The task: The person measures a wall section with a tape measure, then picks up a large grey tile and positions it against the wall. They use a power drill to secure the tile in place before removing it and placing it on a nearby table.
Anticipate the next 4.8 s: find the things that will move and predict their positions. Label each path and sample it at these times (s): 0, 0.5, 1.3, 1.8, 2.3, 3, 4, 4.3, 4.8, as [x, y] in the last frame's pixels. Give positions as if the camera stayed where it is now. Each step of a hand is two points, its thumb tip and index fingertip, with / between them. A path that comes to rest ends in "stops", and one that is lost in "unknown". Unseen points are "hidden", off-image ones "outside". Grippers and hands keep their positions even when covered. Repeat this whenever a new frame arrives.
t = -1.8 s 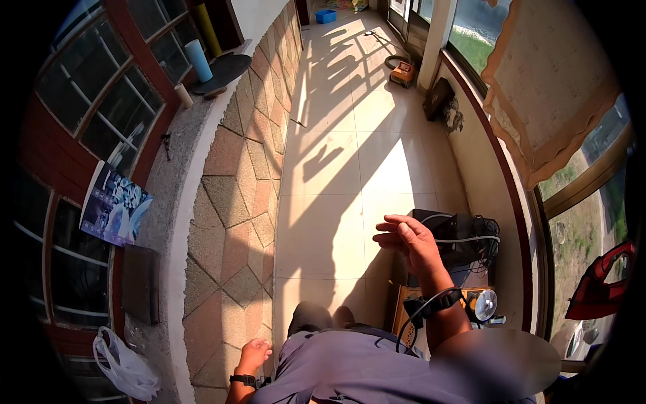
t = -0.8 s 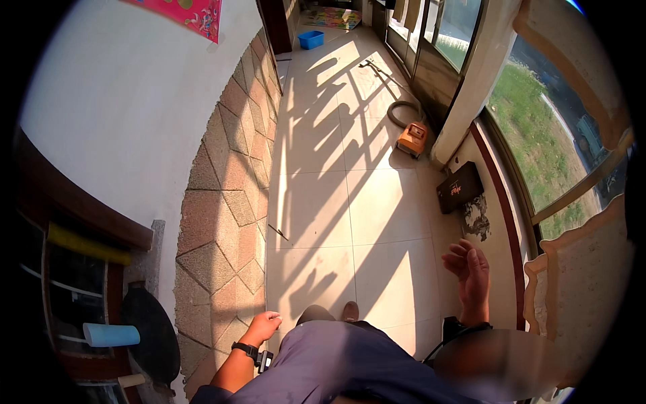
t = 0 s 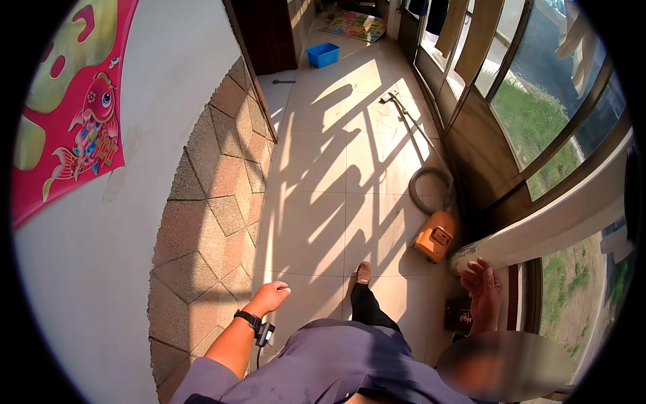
left hand: [288, 294]/[285, 291] [289, 213]/[288, 218] [289, 97]/[288, 103] [269, 73]/[269, 78] [245, 74]/[246, 77] [195, 80]/[197, 85] [152, 98]/[154, 100] [139, 110]/[140, 111] [126, 123]/[129, 124]
right hand: [490, 270]/[480, 261] [415, 94]/[408, 97] [354, 24]/[350, 28] [305, 13]/[303, 17] [257, 16]/[256, 20] [194, 34]/[193, 38] [140, 65]/[141, 69] [127, 75]/[128, 79] [108, 94]/[108, 98]

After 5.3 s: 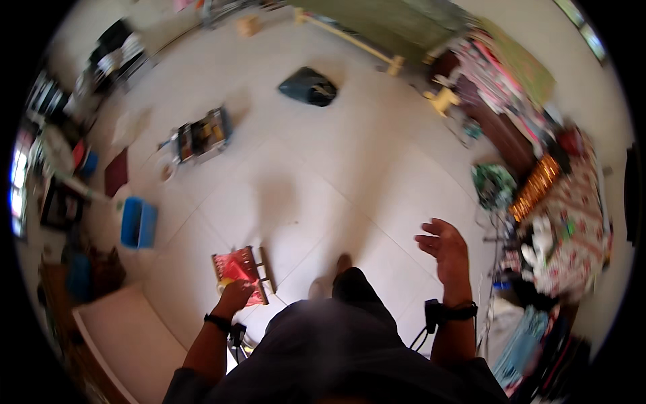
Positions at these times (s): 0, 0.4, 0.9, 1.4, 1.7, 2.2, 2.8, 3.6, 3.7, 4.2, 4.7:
long rusty drill bit: hidden hidden hidden hidden hidden hidden hidden hidden hidden [224, 129] [189, 102]
left hand: [255, 289]/[252, 288] [245, 246]/[247, 250] [211, 196]/[213, 203] [182, 159]/[183, 165] [182, 152]/[183, 159] [178, 153]/[178, 160] [183, 173]/[184, 179] [180, 183]/[181, 190] [180, 184]/[181, 191] [182, 183]/[183, 190] [174, 116]/[177, 120]
right hand: [448, 231]/[434, 223] [365, 87]/[355, 93] [254, 55]/[253, 63] [212, 62]/[213, 71] [213, 65]/[214, 73] [217, 87]/[221, 96] [227, 122]/[232, 127] [224, 140]/[227, 136] [223, 138]/[225, 134] [224, 133]/[225, 131] [201, 86]/[203, 88]

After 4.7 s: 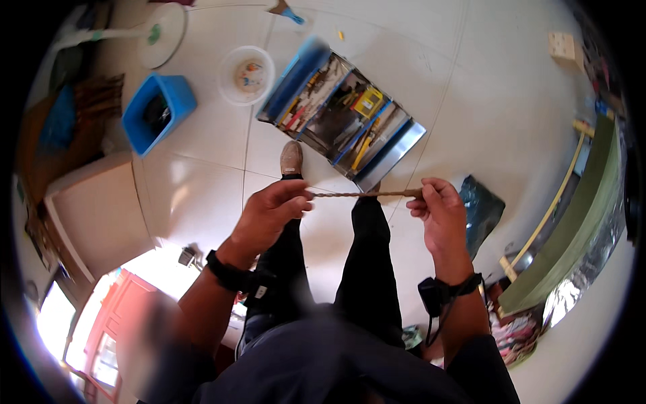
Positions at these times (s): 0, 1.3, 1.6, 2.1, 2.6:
long rusty drill bit: [363, 194] [279, 397] [277, 401] outside outside
left hand: [300, 202]/[304, 188] [247, 403]/[244, 402] outside outside outside
right hand: [429, 185]/[424, 179] [331, 394]/[331, 383] [328, 398]/[325, 389] outside/[336, 403] outside

